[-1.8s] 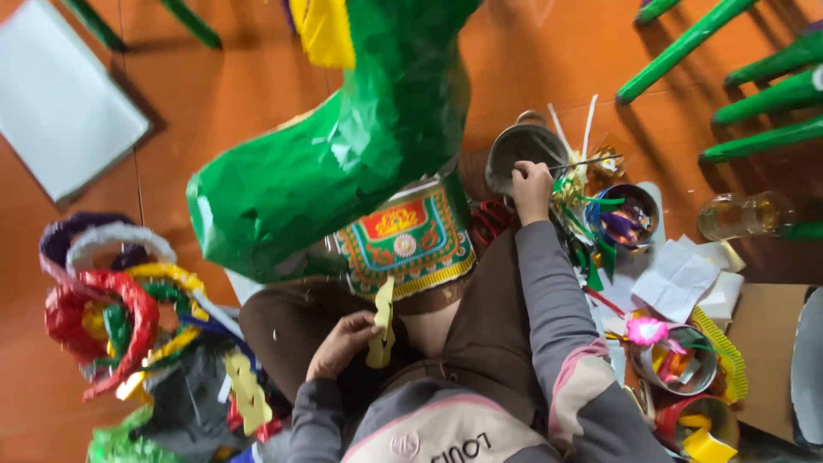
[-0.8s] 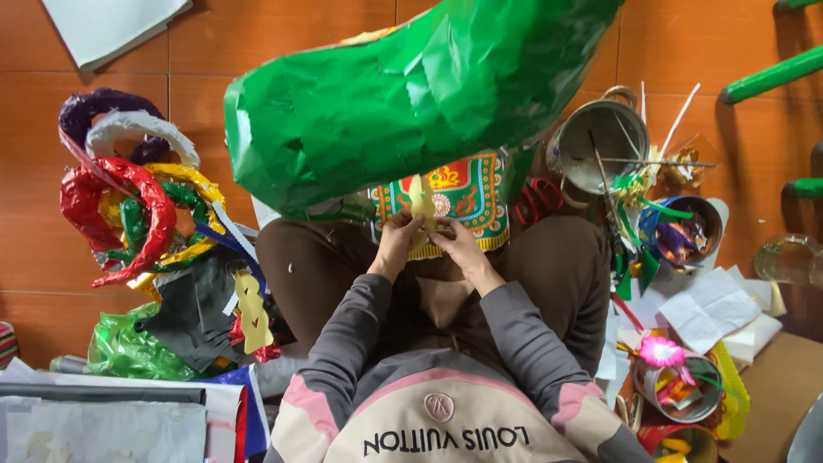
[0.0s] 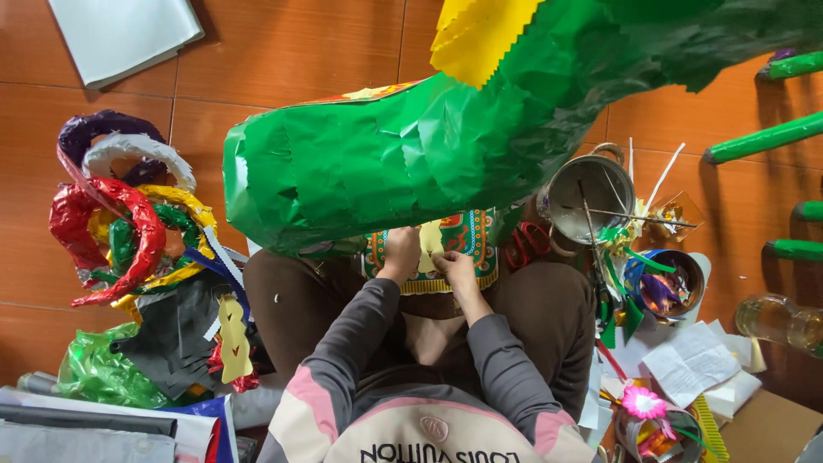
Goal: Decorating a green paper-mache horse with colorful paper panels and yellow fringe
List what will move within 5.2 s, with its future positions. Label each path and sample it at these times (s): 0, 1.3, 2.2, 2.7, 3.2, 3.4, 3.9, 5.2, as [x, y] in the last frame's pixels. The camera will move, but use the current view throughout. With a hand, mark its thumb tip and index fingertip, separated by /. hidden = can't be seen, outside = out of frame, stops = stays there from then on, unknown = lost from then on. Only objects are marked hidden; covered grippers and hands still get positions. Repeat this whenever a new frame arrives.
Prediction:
pale gold paper cutout: [430, 244] [432, 250] [432, 244] [434, 242] [434, 242] [434, 242] [434, 242] [435, 307]
patterned paper saddle panel: [432, 250] [432, 250] [432, 250] [432, 250] [432, 250] [432, 250] [432, 247] [424, 316]
left hand: [414, 236]/[417, 234] [430, 238]/[436, 221] [413, 266]/[418, 240] [378, 271]/[373, 258] [382, 274]/[378, 261] [381, 277]/[385, 257] [379, 262]/[383, 252] [375, 259]/[384, 260]
right hand: [433, 256]/[433, 258] [439, 270]/[436, 261] [427, 292]/[425, 271] [427, 288]/[423, 285] [424, 292]/[411, 279] [424, 291]/[407, 277] [417, 283]/[407, 274] [410, 351]/[408, 354]

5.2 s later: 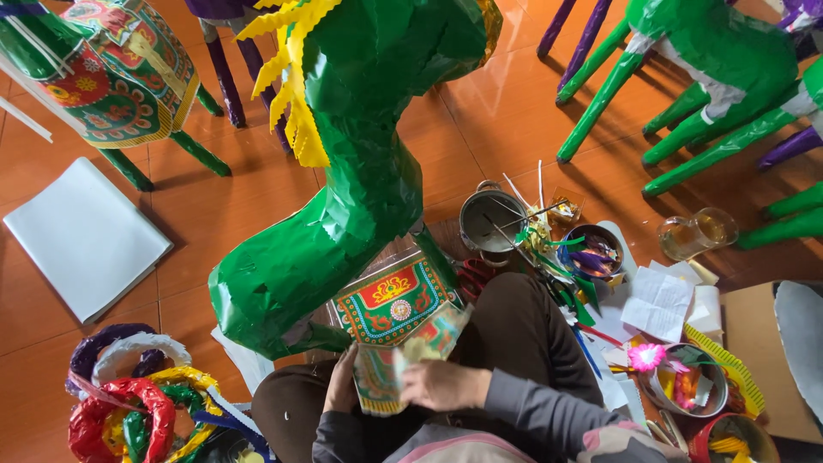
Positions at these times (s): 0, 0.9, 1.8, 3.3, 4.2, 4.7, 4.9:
pale gold paper cutout: [419, 356] hidden [349, 316] [364, 300] [358, 299] [352, 304] [352, 304]
patterned paper saddle panel: [406, 360] [371, 360] [350, 306] [360, 293] [353, 297] stops
left hand: [358, 345]/[366, 344] [342, 350]/[344, 349] [232, 326]/[229, 336] [329, 266]/[290, 243] [329, 240]/[301, 225] stops
right hand: [410, 397]/[410, 400] [377, 351]/[371, 336] [397, 241]/[405, 246] [399, 234]/[407, 241] [374, 231]/[389, 229] [382, 238]/[417, 157] [382, 232]/[415, 157]

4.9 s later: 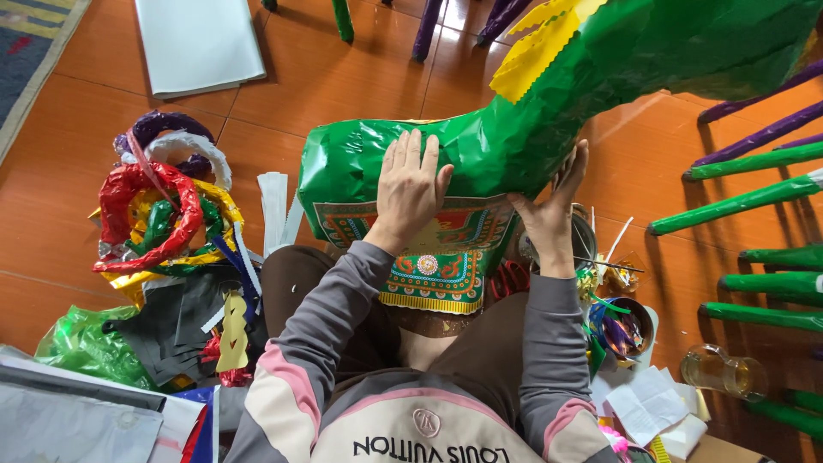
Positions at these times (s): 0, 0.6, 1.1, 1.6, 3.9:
left hand: [452, 166]/[433, 136] [457, 167]/[441, 112] [327, 211]/[287, 151] [252, 197]/[215, 155] [359, 286]/[366, 282]
right hand: [502, 192]/[590, 143] [554, 192]/[586, 175] [396, 207]/[393, 175] [417, 211]/[404, 182] [417, 313]/[400, 283]

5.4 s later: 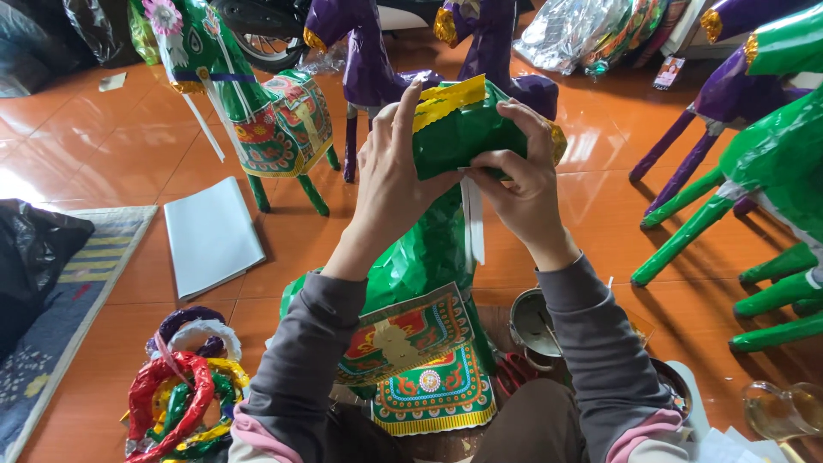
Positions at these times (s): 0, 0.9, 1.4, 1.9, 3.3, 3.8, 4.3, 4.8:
long white paper strips: [473, 216] [470, 216] [472, 214] [444, 247] stops
left hand: [462, 169]/[414, 87] [462, 161]/[415, 87] [457, 164]/[412, 102] [391, 184]/[347, 187] [453, 446]/[456, 427] [444, 448]/[448, 428] stops
right hand: [470, 163]/[476, 167] [474, 158]/[498, 110] [471, 155]/[505, 110] [560, 298]/[565, 282] outside [665, 406]/[666, 387] [670, 389]/[673, 391] [680, 389]/[684, 395]

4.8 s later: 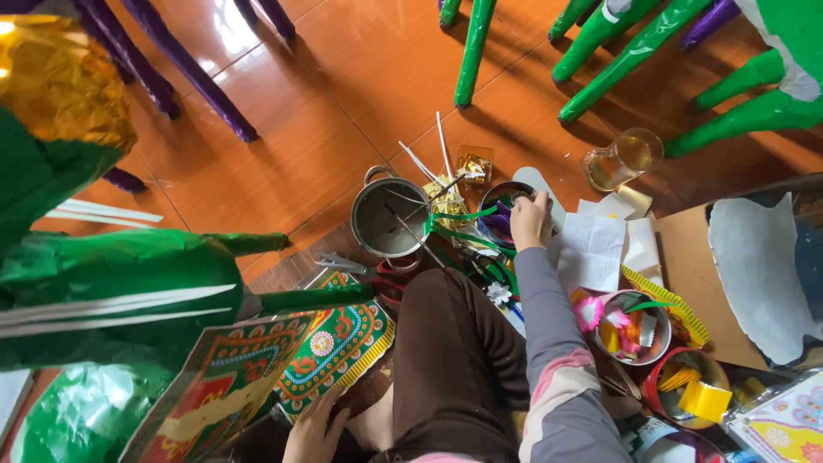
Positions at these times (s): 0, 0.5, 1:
small white serrated paper piece: hidden [519, 216] [496, 206]
left hand: [347, 411]/[342, 386] [346, 420]/[340, 393] [333, 435]/[327, 407]
right hand: [521, 200]/[525, 203] [530, 203]/[526, 203] [516, 195]/[514, 190]

